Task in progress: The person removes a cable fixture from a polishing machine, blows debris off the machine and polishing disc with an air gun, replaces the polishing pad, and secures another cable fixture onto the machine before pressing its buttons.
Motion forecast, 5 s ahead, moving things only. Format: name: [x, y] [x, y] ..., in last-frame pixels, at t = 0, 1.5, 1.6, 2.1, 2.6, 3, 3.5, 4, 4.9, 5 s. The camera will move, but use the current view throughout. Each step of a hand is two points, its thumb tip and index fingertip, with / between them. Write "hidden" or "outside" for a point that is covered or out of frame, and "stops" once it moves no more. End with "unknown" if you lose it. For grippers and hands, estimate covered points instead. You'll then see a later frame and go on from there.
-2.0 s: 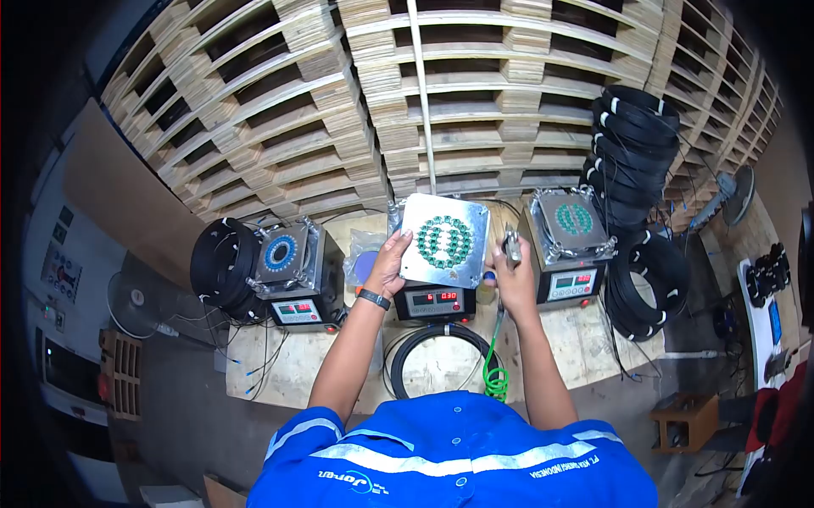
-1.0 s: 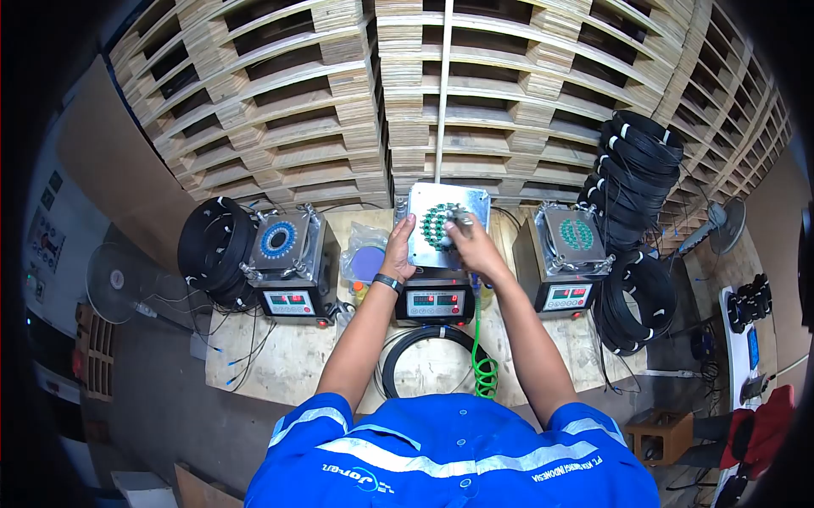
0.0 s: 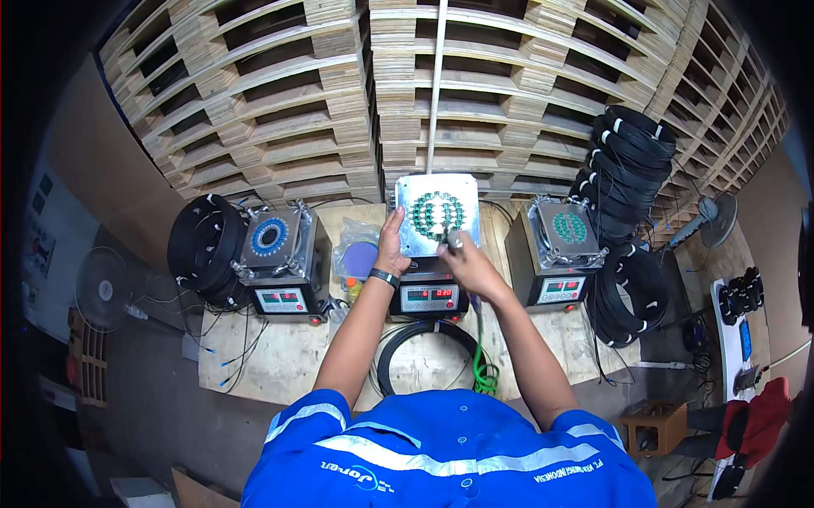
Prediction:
metal air gun with green coiled hose: [454, 244] [492, 232] [489, 231] [488, 236] [484, 237] [483, 238] [481, 239] [479, 238] [489, 236] [490, 236]
left hand: [403, 206]/[417, 201] [398, 202]/[410, 202] [395, 203]/[406, 204] [402, 214]/[406, 224] [400, 219]/[402, 231] stops
right hand: [439, 247]/[447, 239] [483, 222]/[478, 231] [481, 222]/[474, 229] [481, 229]/[477, 237] [475, 232]/[475, 239] [473, 232]/[473, 238] [469, 233]/[472, 240] [469, 234]/[469, 238] [481, 228]/[476, 241] [482, 228]/[476, 241]

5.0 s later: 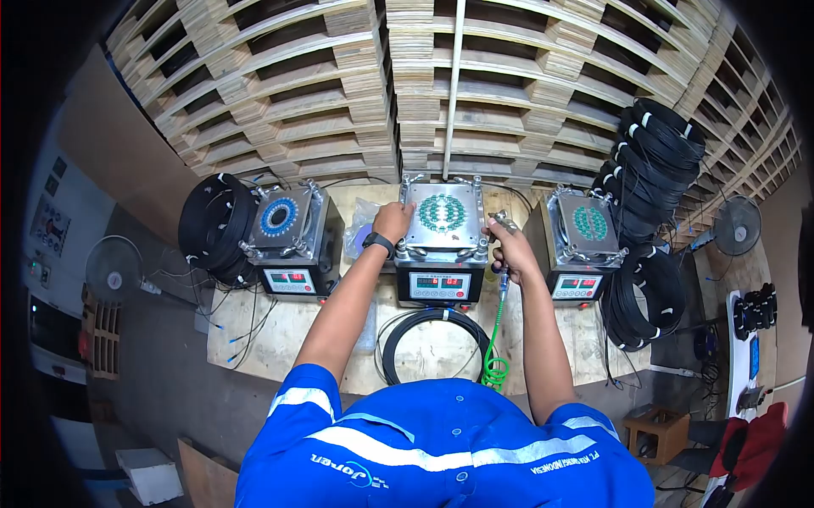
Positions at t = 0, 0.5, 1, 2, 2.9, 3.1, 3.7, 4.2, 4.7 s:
metal air gun with green coiled hose: [504, 227] [502, 240] [514, 281] [439, 433] [443, 420] [441, 418] hidden hidden hidden
left hand: [418, 203]/[407, 214] [424, 222]/[408, 219] [415, 239]/[410, 230] [418, 238]/[415, 234] [417, 236]/[415, 228] [419, 235]/[416, 228] [412, 241]/[409, 237] [412, 236]/[407, 235] [414, 175]/[406, 174]
right hand: [496, 219]/[489, 231] [490, 238]/[499, 237] [505, 278]/[514, 276] [442, 427]/[441, 428] [434, 411]/[456, 416] [438, 416]/[453, 415] [486, 228]/[491, 226] [466, 180]/[470, 171] [463, 165]/[460, 179]

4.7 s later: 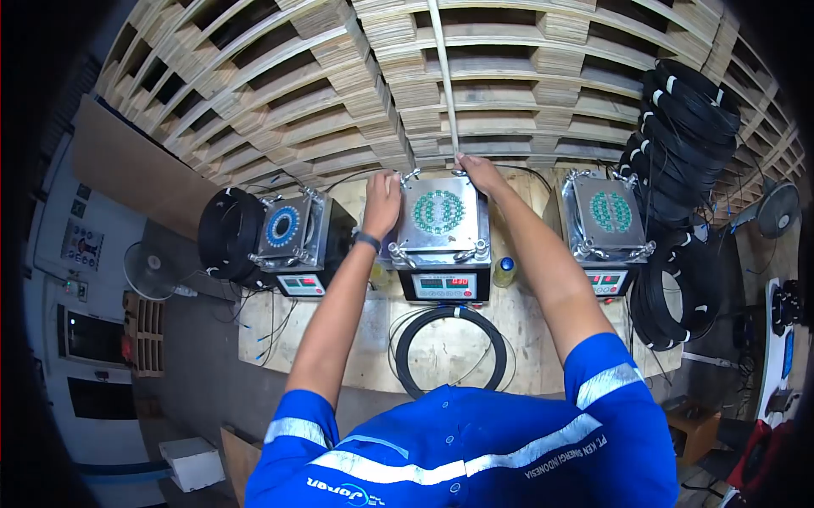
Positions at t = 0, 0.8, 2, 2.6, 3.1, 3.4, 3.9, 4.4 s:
black cable coil with blue connectors: [450, 354] [450, 354] [449, 357] [452, 364] [453, 380] [445, 384] [425, 419] [333, 415]
left hand: [400, 176]/[395, 174] [418, 266]/[407, 222] [435, 307]/[417, 307] [448, 323]/[453, 305] [451, 339]/[455, 327] [456, 334]/[469, 320] [419, 393]/[421, 384] [326, 399]/[318, 379]
right hand: [460, 154]/[460, 169] [459, 258]/[471, 209] [460, 324]/[468, 305] [462, 330]/[467, 316] [464, 345]/[473, 334] [462, 355]/[464, 341] [439, 397]/[435, 381] [340, 393]/[315, 375]

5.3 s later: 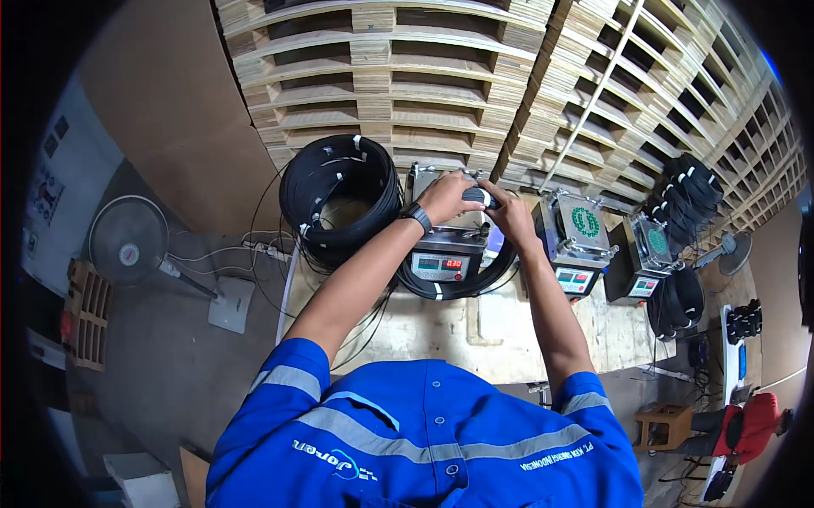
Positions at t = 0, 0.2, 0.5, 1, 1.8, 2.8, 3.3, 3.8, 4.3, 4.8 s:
left hand: [485, 208]/[477, 185] [465, 202]/[459, 182] [458, 205]/[455, 185] [448, 187]/[442, 188] [405, 190]/[401, 195] [434, 175]/[431, 177] [433, 173]/[432, 176] [434, 173]/[430, 175] [434, 173]/[430, 175] [435, 165]/[433, 165]
right hand: [486, 208]/[486, 181] [471, 206]/[469, 179] [466, 208]/[466, 180] [472, 188]/[473, 176] [509, 199]/[504, 205] [462, 181]/[463, 180] [461, 177]/[461, 178] [461, 173]/[465, 176] [454, 178]/[457, 179] [449, 169]/[445, 158]

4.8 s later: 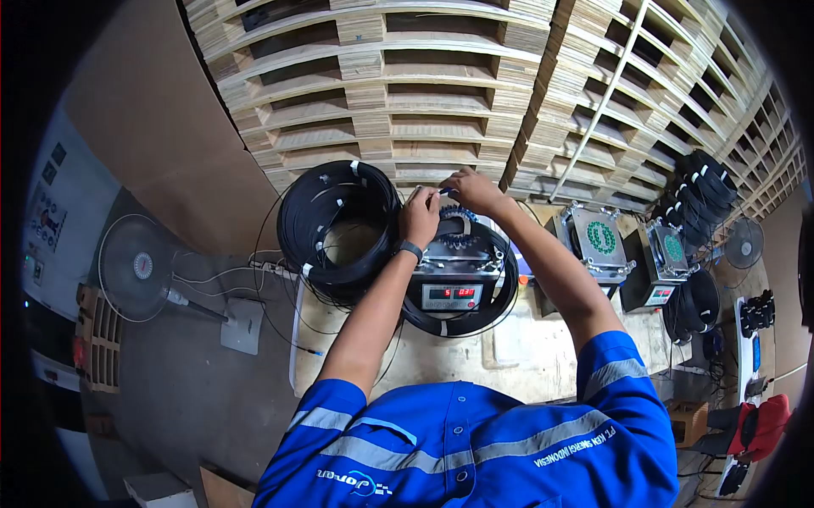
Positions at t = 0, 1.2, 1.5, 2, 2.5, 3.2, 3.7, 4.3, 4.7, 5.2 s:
left hand: [440, 192]/[438, 192] [447, 197]/[447, 191] [444, 199]/[445, 193] [442, 195]/[442, 194] [440, 194]/[437, 202] [440, 196]/[436, 205] [442, 212]/[436, 218] [439, 215]/[433, 217] [441, 214]/[435, 218] [465, 256]/[435, 214]
right hand: [456, 194]/[450, 182] [457, 203]/[461, 195] [457, 203]/[460, 199] [451, 200]/[458, 197] [464, 184]/[464, 185] [492, 185]/[489, 186] [440, 173]/[454, 184] [413, 196]/[411, 190] [434, 168]/[434, 161] [492, 272]/[517, 238]

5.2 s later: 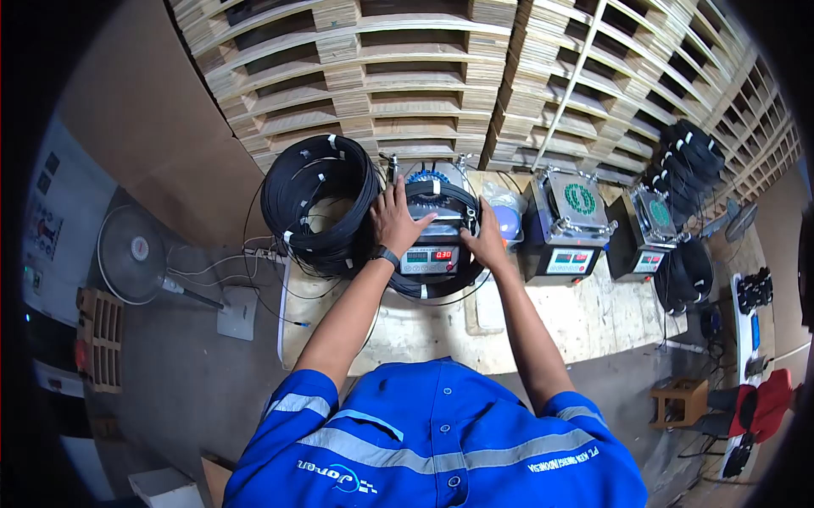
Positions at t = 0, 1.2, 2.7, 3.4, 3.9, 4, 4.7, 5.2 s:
left hand: [436, 214]/[404, 174] [421, 223]/[381, 193] [398, 249]/[369, 219] [402, 272]/[377, 243] [405, 272]/[379, 243] [407, 273]/[380, 243] [410, 280]/[383, 254] [480, 473]/[535, 438]
right hand: [465, 230]/[488, 196] [478, 230]/[485, 199] [482, 246]/[509, 223] [448, 298]/[447, 268] [447, 298]/[447, 269] [447, 298]/[448, 268] [448, 297]/[449, 270] [447, 294]/[448, 276]

